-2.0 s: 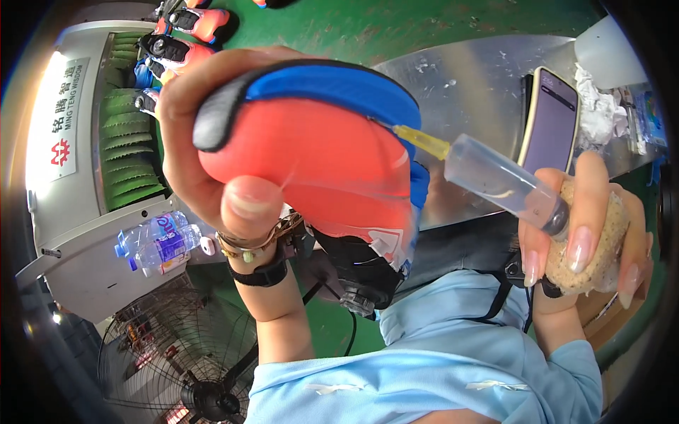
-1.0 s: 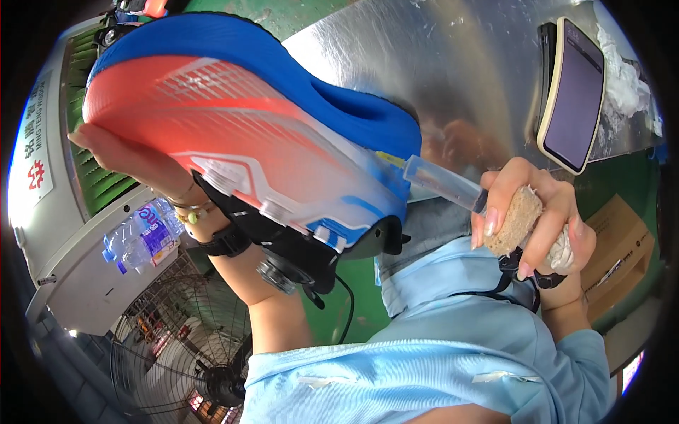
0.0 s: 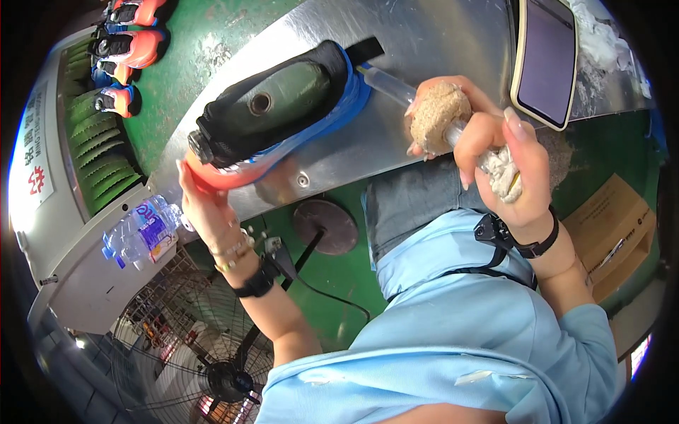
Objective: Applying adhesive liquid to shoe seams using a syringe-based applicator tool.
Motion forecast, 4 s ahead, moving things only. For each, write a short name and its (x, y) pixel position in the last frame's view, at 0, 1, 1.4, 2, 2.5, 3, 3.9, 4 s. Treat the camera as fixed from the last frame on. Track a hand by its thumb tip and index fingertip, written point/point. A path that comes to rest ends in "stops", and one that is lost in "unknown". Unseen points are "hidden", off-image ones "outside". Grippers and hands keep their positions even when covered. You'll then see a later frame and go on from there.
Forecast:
syringe applicator with tan pad: (422, 106) (430, 198) (452, 219) (570, 225) (583, 227) (564, 212) (597, 192) (627, 165)
coral and blue sneaker: (278, 117) (326, 164) (335, 162) (371, 136) (383, 117) (361, 77) (306, 48) (237, 29)
left hand: (178, 169)/(193, 157) (348, 259)/(349, 211) (362, 255)/(373, 200) (436, 179)/(458, 107) (448, 142)/(472, 84) (447, 74)/(461, 54) (373, 43)/(391, 39) (249, 41)/(298, 30)
right hand: (512, 116)/(457, 165) (524, 233)/(494, 267) (545, 295)/(528, 317) (633, 325)/(596, 340) (629, 334)/(569, 355) (610, 337)/(542, 339) (601, 320)/(558, 286) (634, 277)/(599, 251)

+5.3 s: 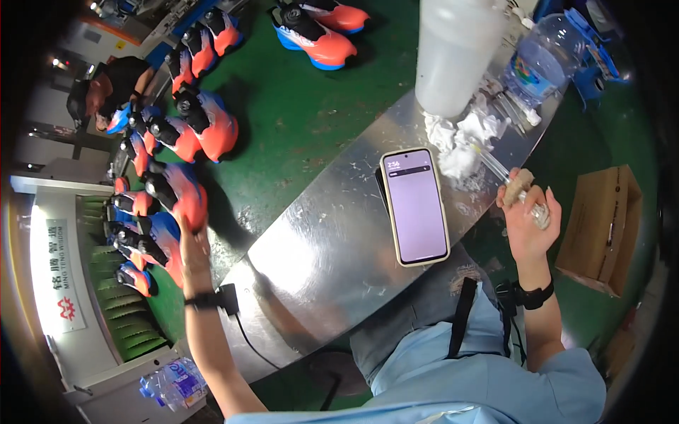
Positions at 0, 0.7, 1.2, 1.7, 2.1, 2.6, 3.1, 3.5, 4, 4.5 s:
syringe applicator with tan pad: (509, 180) (513, 199) (470, 365) (498, 297) (401, 324) (367, 312) (376, 324) (391, 313) (365, 305) (358, 303)
coral and blue sneaker: (178, 194) (291, 367) (315, 360) (301, 349) (278, 331) (272, 320) (268, 318) (276, 313) (278, 296) (297, 319)
left hand: (178, 217)/(189, 206) (246, 383)/(245, 375) (347, 393)/(273, 325) (333, 406)/(259, 321) (243, 381)/(191, 279) (177, 323)/(174, 285) (167, 301)/(173, 281) (170, 289)/(180, 273) (208, 303)/(217, 296) (265, 371)/(273, 359)
right hand: (554, 190)/(536, 215) (557, 206)/(537, 231) (556, 408)/(510, 392) (606, 286)/(571, 313) (459, 333)/(457, 347) (447, 285)/(439, 340) (436, 305)/(433, 347) (443, 300)/(440, 337) (402, 306)/(399, 332) (391, 298)/(391, 329)

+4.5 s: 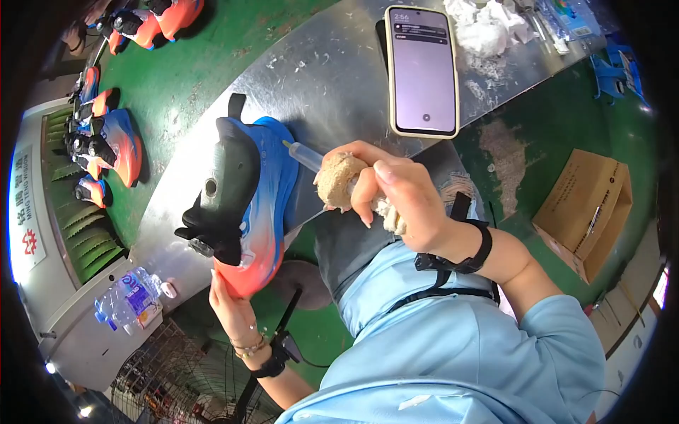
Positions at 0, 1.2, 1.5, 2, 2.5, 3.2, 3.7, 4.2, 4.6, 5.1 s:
syringe applicator with tan pad: (329, 170) (447, 226) (480, 223) (478, 212) (449, 209) (474, 140) (505, 83) (523, 98) (543, 81) (546, 80)
coral and blue sneaker: (246, 201) (285, 202) (295, 182) (288, 161) (243, 149) (235, 163) (196, 153) (117, 138) stops
coral and blue sneaker: (133, 45) (133, 45) (133, 45) (133, 45) (133, 45) (133, 45) (133, 45) (133, 45) (133, 45) (132, 62)
left hand: (213, 278)/(224, 262) (352, 242)/(363, 180) (353, 206)/(364, 138) (331, 143)/(359, 102) (314, 109)/(345, 97) (287, 127)/(327, 103) (256, 122)/(292, 98) (122, 162)/(130, 153) (145, 83)/(165, 72) (146, 69)/(150, 67)
right hand: (379, 165)/(373, 219) (533, 254)/(517, 294) (560, 273)/(534, 308) (570, 311)/(508, 327) (514, 330)/(468, 308) (469, 311)/(442, 216) (471, 202)/(451, 126) (497, 118)/(496, 96) (531, 119)/(524, 101) (596, 137)/(568, 83)

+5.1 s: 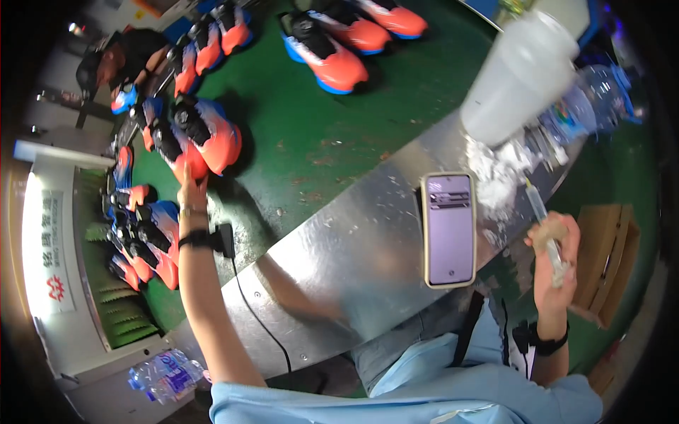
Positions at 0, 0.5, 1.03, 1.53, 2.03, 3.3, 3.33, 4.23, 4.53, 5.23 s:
syringe applicator with tan pad: (544, 223) (528, 242) (538, 292) (486, 397) (475, 364) (439, 329) (440, 329) (419, 318) (416, 337) (459, 365)
coral and blue sneaker: (180, 151) (316, 343) (351, 411) outside outside (307, 308) (306, 308) (328, 312) (351, 336) (364, 341)
left hand: (195, 161)/(197, 159) (302, 398)/(307, 382) (305, 419)/(247, 366) (391, 417)/(349, 363) outside/(303, 325) (185, 262)/(190, 238) (186, 261)/(189, 238) (270, 356)/(280, 347) (351, 383)/(350, 363) (402, 372)/(411, 328)
right hand: (575, 268)/(563, 213) (547, 265)/(542, 233) (589, 325)/(561, 273) outside/(542, 422) (552, 390)/(525, 418) (500, 323)/(471, 359) (500, 322)/(471, 358) (462, 310)/(434, 339) (468, 329)/(432, 350) (497, 384)/(488, 400)

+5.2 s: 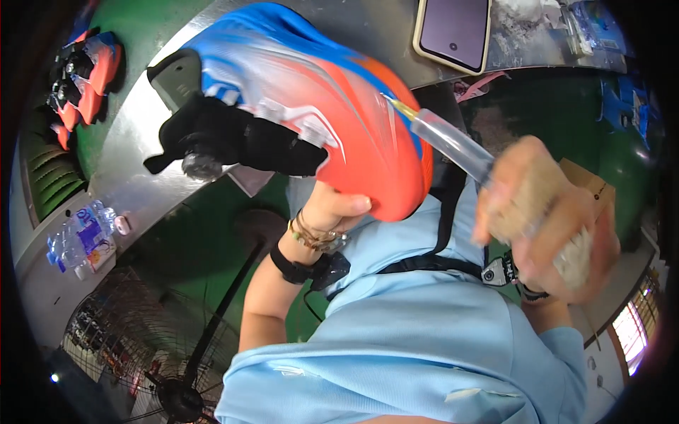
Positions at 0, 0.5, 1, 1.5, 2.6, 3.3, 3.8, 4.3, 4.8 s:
syringe applicator with tan pad: (486, 172) (549, 184) (551, 173) (537, 156) (577, 66) (550, 54) (545, 51) (597, 53) (616, 120)
coral and blue sneaker: (297, 117) (343, 81) (346, 61) outside (103, 38) (99, 44) stops
coral and blue sneaker: hidden hidden hidden hidden hidden hidden (206, 167) (84, 172) (253, 70)
left hand: (355, 208)/(374, 143) (412, 131)/(424, 72) (430, 93)/(433, 40) outside/(436, 4) (100, 60)/(116, 56) outside (197, 258)/(211, 237) (81, 158)/(69, 117) unknown
right hand: (580, 218)/(529, 273) (635, 270)/(567, 310) (618, 296)/(553, 299) (597, 297)/(523, 278) (603, 133)/(563, 120) (588, 111)/(546, 111) (554, 89)/(532, 97) (635, 145)/(589, 132) unknown

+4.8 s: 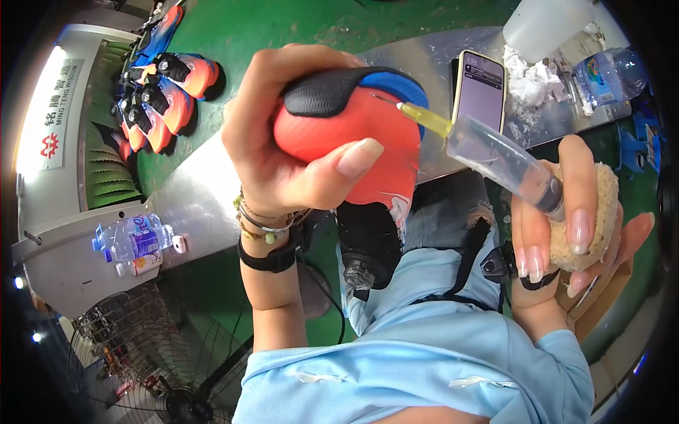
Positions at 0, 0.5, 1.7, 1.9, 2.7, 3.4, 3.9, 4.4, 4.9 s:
syringe applicator with tan pad: (537, 187) (503, 151) (441, 188) (440, 185) (422, 160) (432, 189) (489, 217) (525, 204) (510, 193)
coral and blue sneaker: (355, 154) (345, 120) (307, 146) (300, 151) (310, 177) (342, 193) (361, 180) (382, 154) (380, 134)
left hand: (374, 150)/(333, 55) (330, 102)/(299, 31) (211, 81)/(188, 65) (205, 88)/(192, 76) (252, 234)/(257, 225) (358, 268)/(362, 244) (407, 227)/(418, 186) (425, 174)/(440, 141) (427, 130)/(441, 113)
right hand: (658, 221)/(582, 286) (617, 160)/(563, 229) (514, 179)/(478, 237) (509, 178)/(476, 234) (476, 154)/(441, 202) (494, 175)/(463, 227) (555, 229)/(532, 282) (591, 215)/(553, 274) (578, 246)/(525, 273)

